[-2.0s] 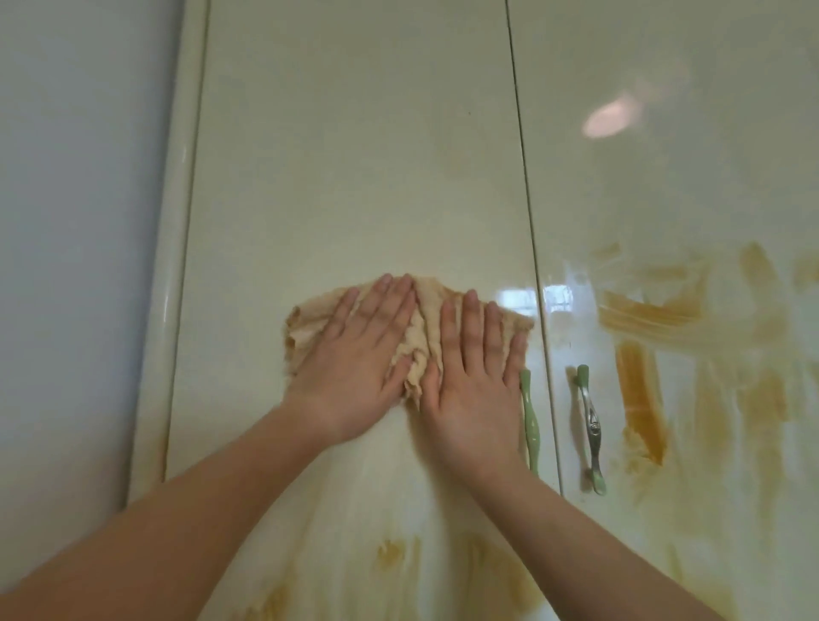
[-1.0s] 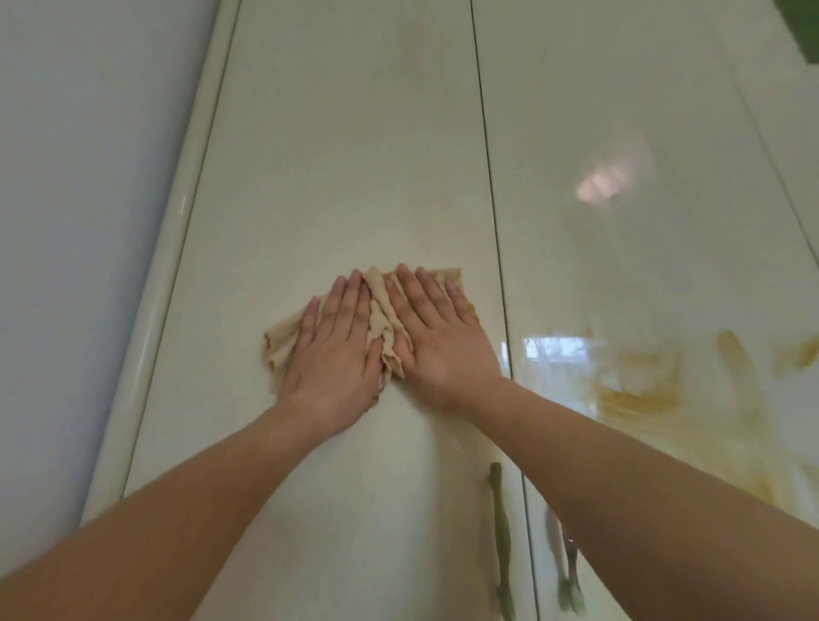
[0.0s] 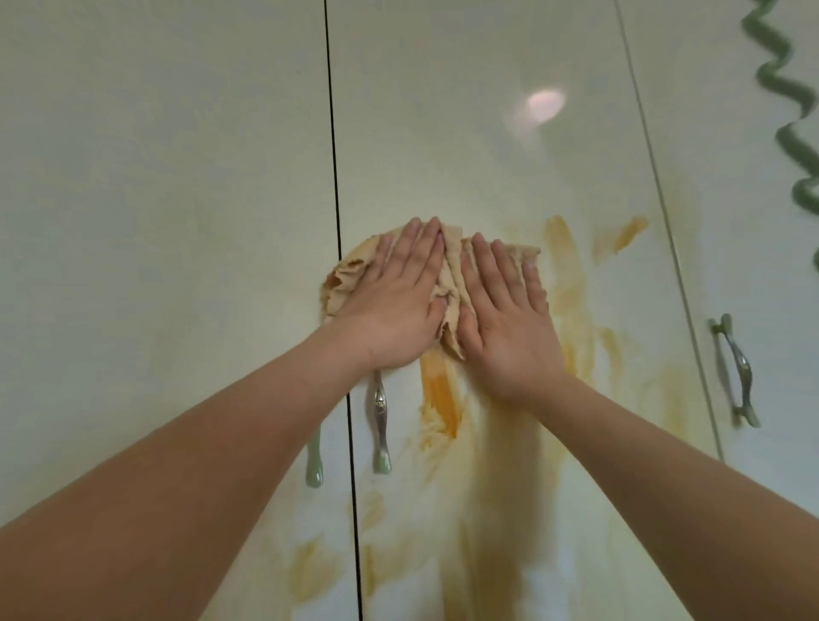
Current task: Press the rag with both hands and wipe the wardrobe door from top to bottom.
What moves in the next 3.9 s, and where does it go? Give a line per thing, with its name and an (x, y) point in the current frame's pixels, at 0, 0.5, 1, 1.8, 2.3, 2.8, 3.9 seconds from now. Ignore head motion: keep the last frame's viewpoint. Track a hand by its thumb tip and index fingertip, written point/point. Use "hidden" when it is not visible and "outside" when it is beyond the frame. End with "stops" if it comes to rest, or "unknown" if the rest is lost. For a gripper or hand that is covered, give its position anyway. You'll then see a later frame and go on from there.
beige rag: (445, 282) (489, 360) (505, 451) (562, 189) (622, 246) (618, 408) (485, 194)
left hand: (443, 290)/(438, 226) (486, 366)/(467, 304) (496, 469)/(478, 401) (563, 196)/(543, 141) (629, 257)/(627, 200) (637, 420)/(638, 354) (488, 216)/(481, 161)
right hand: (468, 308)/(468, 252) (514, 376)/(510, 319) (533, 458)/(518, 394) (598, 200)/(593, 152) (646, 275)/(664, 224) (649, 434)/(651, 374) (506, 196)/(503, 148)

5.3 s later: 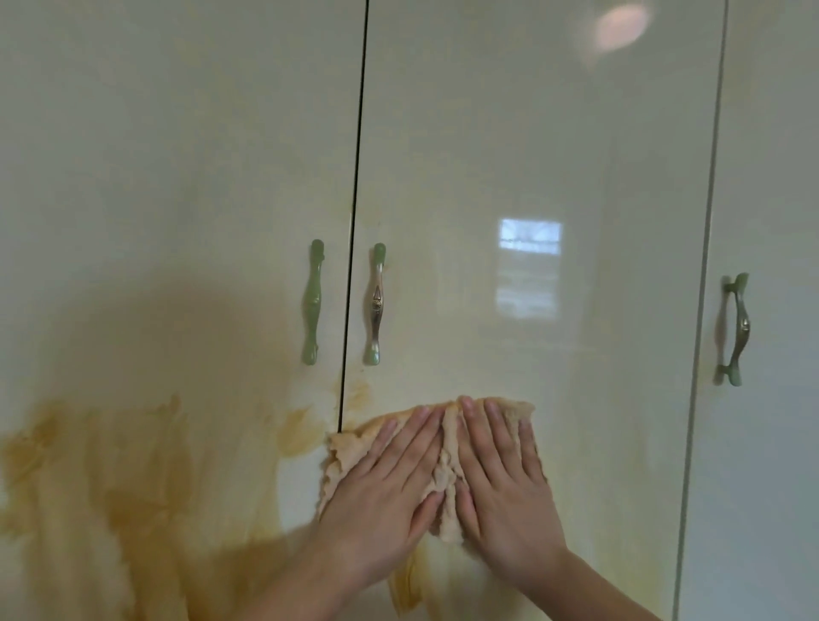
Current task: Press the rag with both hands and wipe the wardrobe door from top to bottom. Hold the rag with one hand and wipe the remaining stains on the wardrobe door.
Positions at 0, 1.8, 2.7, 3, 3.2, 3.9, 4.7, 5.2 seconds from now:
beige rag: (442, 469) (389, 420) (435, 491) (395, 565) (426, 481) outside (633, 430) (639, 316)
left hand: (438, 490)/(437, 421) (406, 376)/(423, 345) (418, 407)/(430, 410) (383, 466)/(388, 464) (367, 498)/(372, 502) (424, 588)/(428, 602) (537, 490)/(533, 502) (538, 475)/(527, 493)
right hand: (463, 477)/(463, 416) (388, 382)/(394, 327) (462, 516)/(421, 480) (399, 614)/(361, 565) (441, 500)/(409, 457) outside (628, 448)/(622, 403) (641, 328)/(644, 280)

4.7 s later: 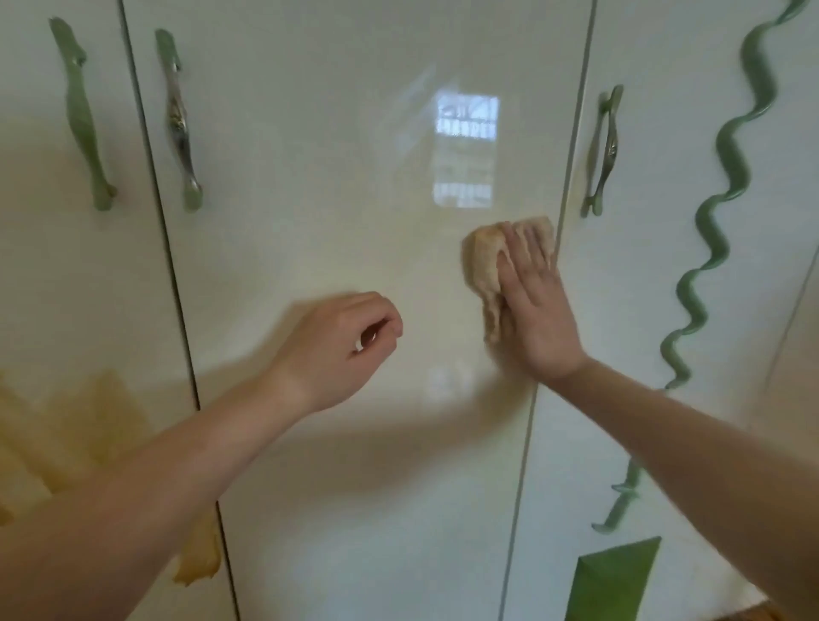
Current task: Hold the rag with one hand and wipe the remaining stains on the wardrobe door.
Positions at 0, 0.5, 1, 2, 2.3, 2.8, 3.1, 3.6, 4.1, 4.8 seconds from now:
beige rag: (502, 269) (509, 141) (439, 130) (357, 195) (245, 344) (252, 348) outside outside outside outside
left hand: (390, 326)/(391, 340) (379, 306)/(377, 328) (185, 322)/(199, 351) (155, 271)/(162, 287) (107, 304)/(111, 321) (51, 286)/(71, 307) outside outside outside outside
right hand: (497, 287)/(492, 242) (510, 154)/(515, 94) (428, 153)/(453, 86) (347, 226)/(348, 154) (272, 370)/(220, 336) (266, 365)/(220, 343) outside outside outside outside

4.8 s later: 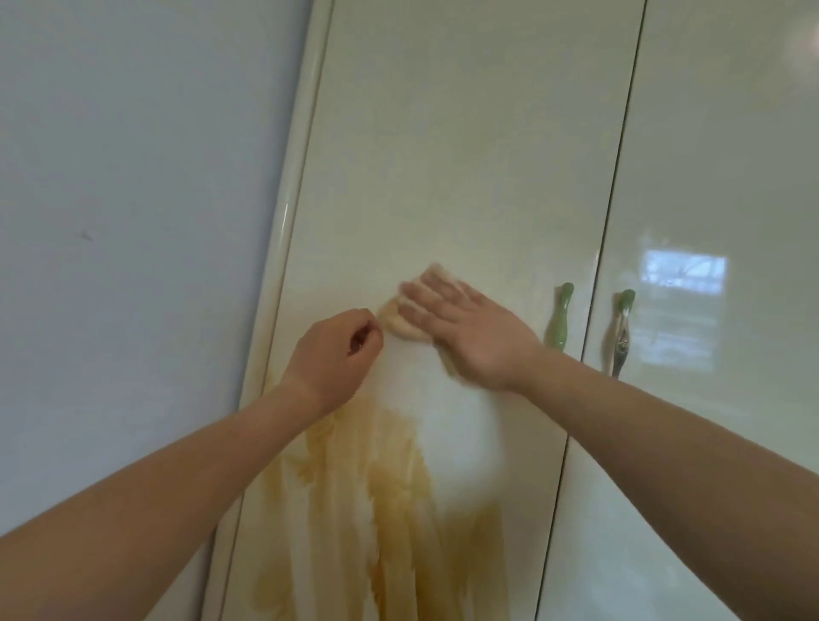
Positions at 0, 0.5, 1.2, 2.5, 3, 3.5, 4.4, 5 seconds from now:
beige rag: (429, 318) (444, 279) (382, 252) (308, 247) (303, 278) (280, 431) (341, 474) (433, 530)
left hand: (375, 334)/(378, 347) (324, 361)/(324, 373) (313, 333)/(309, 344) (205, 427)/(180, 447) (222, 423)/(186, 450) (230, 449)/(200, 478) (293, 440)/(272, 475) (358, 454)/(333, 480)
right hand: (442, 338)/(403, 303) (453, 300)/(423, 260) (377, 284)/(354, 233) (316, 273)/(301, 225) (307, 307)/(294, 260) (275, 468)/(253, 429) (364, 515)/(331, 481) (464, 558)/(419, 545)

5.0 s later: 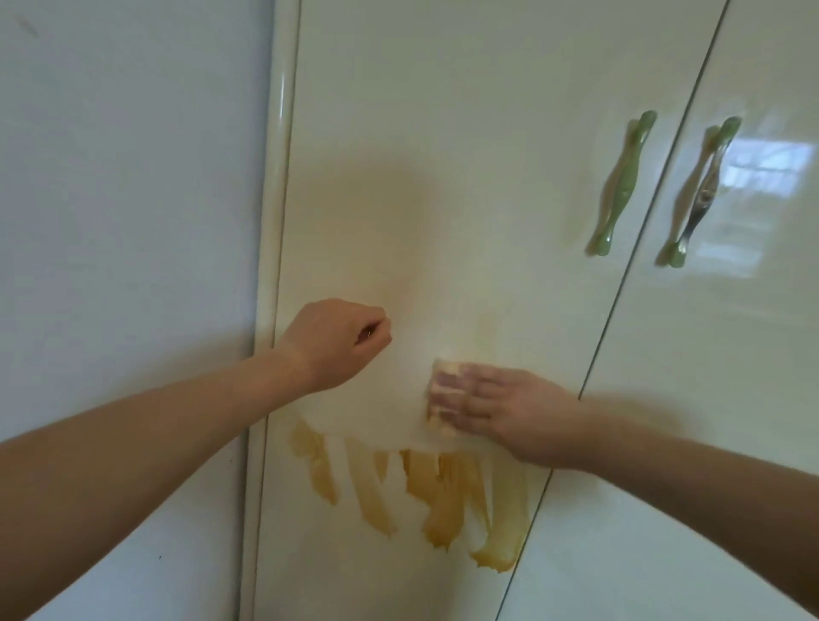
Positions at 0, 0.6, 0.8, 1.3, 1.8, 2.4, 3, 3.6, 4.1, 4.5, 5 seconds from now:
beige rag: (458, 394) (509, 268) (459, 510) (473, 566) (431, 516) (397, 377) (351, 379) (306, 478) (333, 520) (330, 483) (401, 517)
left hand: (383, 319)/(357, 341) (428, 301)/(407, 321) (445, 358)/(419, 374) (438, 412)/(421, 432) (399, 415)/(390, 435) (337, 378)/(324, 402) (311, 376)/(301, 401) (249, 392)/(238, 422) (235, 418)/(227, 449) (299, 437)/(287, 461) (384, 447)/(367, 465)
right hand: (488, 419)/(444, 407) (533, 296)/(496, 253) (480, 537)/(438, 516) (498, 596)/(467, 582) (450, 529)/(423, 516) (424, 403)/(393, 372) (349, 421)/(329, 386) (310, 501)/(293, 482) (353, 555)/(338, 531) (351, 517)/(345, 502) (421, 552)/(402, 529)

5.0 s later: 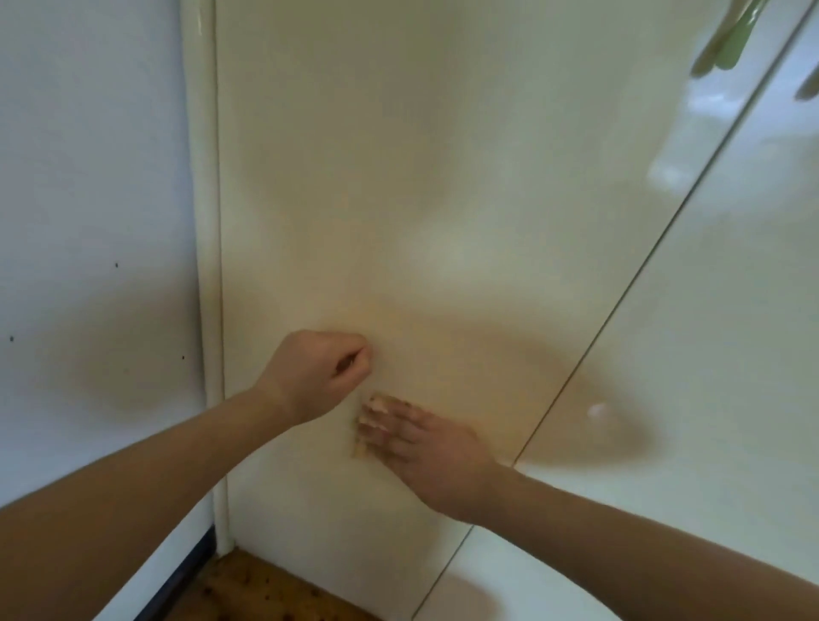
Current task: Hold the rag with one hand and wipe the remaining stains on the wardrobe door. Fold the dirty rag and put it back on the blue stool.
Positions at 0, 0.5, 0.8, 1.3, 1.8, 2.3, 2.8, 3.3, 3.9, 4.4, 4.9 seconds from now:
beige rag: (381, 425) (421, 473) (490, 312) (553, 333) (626, 272) (638, 256) (610, 238) (645, 167) outside hidden hidden
left hand: (364, 350)/(343, 369) (385, 419)/(362, 437) (472, 364)/(448, 381) (587, 262)/(572, 280) (614, 228)/(647, 220) (652, 127)/(664, 149) (646, 128)/(660, 119) outside outside unknown
right hand: (402, 461)/(382, 437) (432, 515)/(395, 494) (529, 348)/(484, 337) (596, 368)/(530, 350) (682, 297)/(599, 283) (732, 213)/(730, 183) (692, 209)/(730, 204) (790, 28)/outside outside unknown

